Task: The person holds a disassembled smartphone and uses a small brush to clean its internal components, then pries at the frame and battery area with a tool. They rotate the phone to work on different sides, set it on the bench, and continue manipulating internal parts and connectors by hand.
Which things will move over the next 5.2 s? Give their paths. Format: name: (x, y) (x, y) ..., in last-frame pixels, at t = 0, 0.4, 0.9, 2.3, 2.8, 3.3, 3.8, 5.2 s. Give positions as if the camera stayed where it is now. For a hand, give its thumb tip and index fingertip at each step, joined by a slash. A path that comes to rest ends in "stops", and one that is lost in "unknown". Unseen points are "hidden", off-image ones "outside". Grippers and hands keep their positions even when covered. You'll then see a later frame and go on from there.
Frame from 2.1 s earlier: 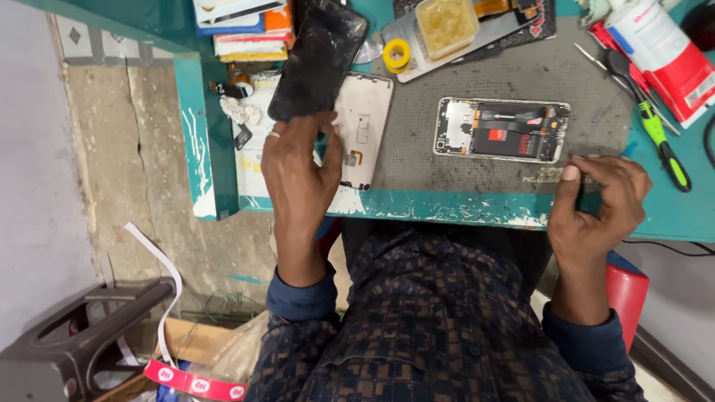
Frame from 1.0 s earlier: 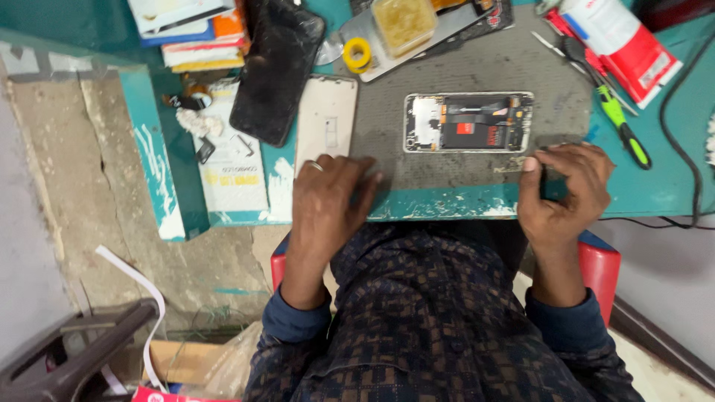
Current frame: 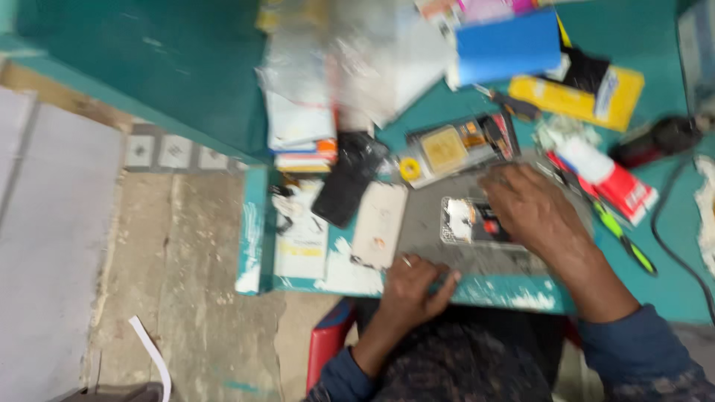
green and black brush: (613, 226) (613, 226) (613, 226) (613, 226) (613, 226) (613, 226) (613, 226) (600, 217)
small black phone speaker module: hidden hidden hidden (483, 166) (495, 181) (507, 198) (489, 213) (461, 207)
left hand: (457, 274)/(445, 273) (468, 271)/(458, 269) (473, 271)/(462, 268) (480, 271)/(466, 268) (476, 269)/(463, 269) (468, 266)/(457, 267) (491, 225)/(479, 192) (454, 226)/(442, 198)
right hand: (492, 197)/(481, 178) (485, 177)/(479, 163) (488, 175)/(488, 164) (509, 182)/(499, 165) (526, 194)/(513, 172) (530, 210)/(536, 197) (501, 221)/(509, 212) (595, 221)/(598, 211)

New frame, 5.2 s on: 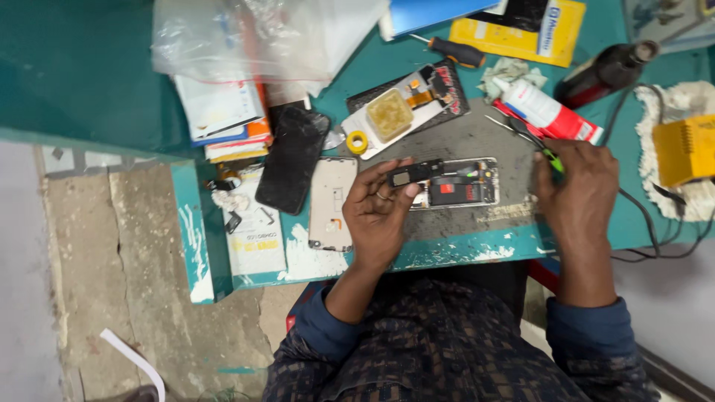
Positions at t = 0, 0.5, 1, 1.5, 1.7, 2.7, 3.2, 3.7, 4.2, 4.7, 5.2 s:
green and black brush: (551, 157) (533, 190) (507, 187) (504, 190) (522, 175) (503, 184) (531, 188) (543, 175) (494, 209) (508, 223) (553, 218)
small black phone speaker module: (414, 173) (420, 173) (444, 168) (451, 167) (444, 168) (447, 161) (425, 160) (399, 178) (435, 198) (432, 199) (425, 203)
left hand: (413, 188)/(396, 162) (420, 188)/(407, 153) (439, 177)/(432, 146) (446, 181)/(441, 146) (443, 179)/(440, 144) (441, 174)/(435, 141) (425, 170)/(416, 139) (390, 184)/(382, 148) (429, 203)/(425, 170) (424, 203)/(427, 173) (413, 200)/(419, 166)
right hand: (546, 160)/(549, 150) (517, 174)/(508, 156) (482, 176)/(481, 161) (479, 179)/(475, 161) (496, 171)/(492, 153) (480, 174)/(475, 159) (498, 177)/(492, 163) (535, 180)/(541, 164) (458, 199)/(460, 187) (469, 221)/(466, 203) (523, 206)/(537, 179)

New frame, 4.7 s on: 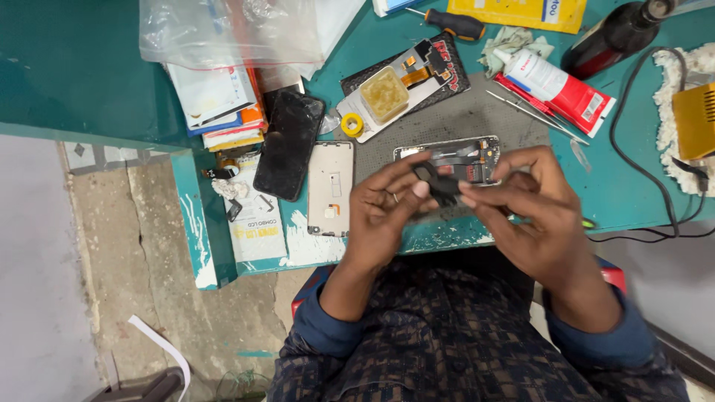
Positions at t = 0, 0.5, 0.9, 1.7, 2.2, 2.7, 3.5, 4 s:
green and black brush: (508, 203) (558, 197) (529, 180) (541, 183) (583, 174) (573, 145) stops
small black phone speaker module: (433, 182) (425, 187) (446, 192) (432, 175) (421, 176) (451, 214) (524, 181) (514, 149)
left hand: (425, 186)/(428, 155) (413, 184)/(419, 148) (443, 204)/(443, 163) (425, 181)/(420, 148) (412, 181)/(405, 148) (436, 223)/(440, 216) (458, 202)/(460, 171) (455, 179)/(450, 152)
right hand: (471, 203)/(466, 184) (527, 186)/(541, 157) (466, 193)/(466, 173) (467, 189)/(474, 174) (509, 153)/(514, 146) (461, 230)/(468, 206) (509, 206)/(536, 185) (502, 172)/(515, 141)

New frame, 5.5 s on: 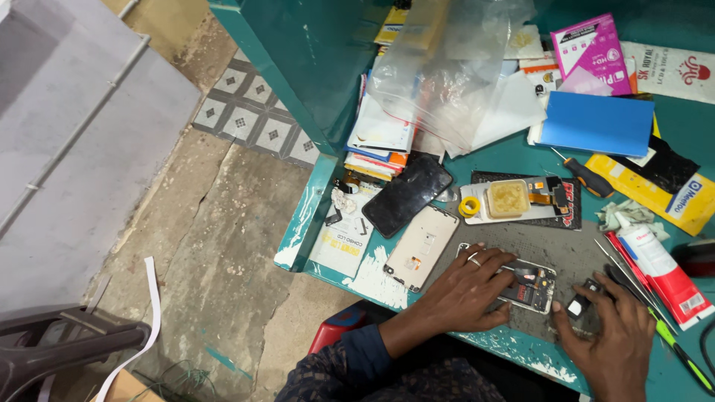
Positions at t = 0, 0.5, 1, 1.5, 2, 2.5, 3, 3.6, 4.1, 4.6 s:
small black phone speaker module: (582, 299) (580, 300) (584, 310) (590, 284) (590, 284) (590, 284) (590, 284) (688, 322) (613, 307) (550, 292)
left hand: (505, 308)/(505, 280) (501, 308)/(503, 283) (494, 313)/(496, 287) (496, 318)/(495, 295) (498, 320)/(499, 298) (495, 320)/(491, 300) (492, 320)/(489, 299) (486, 316)/(485, 295) (488, 318)/(486, 295) (490, 320)/(487, 298)
right hand: (556, 308)/(578, 292) (553, 308)/(575, 291) (562, 319)/(576, 294) (540, 331)/(544, 293) (549, 317)/(546, 291) (546, 312)/(537, 284) (563, 345)/(612, 283) outside/(655, 322) (602, 379)/(641, 339) (535, 336)/(565, 306)

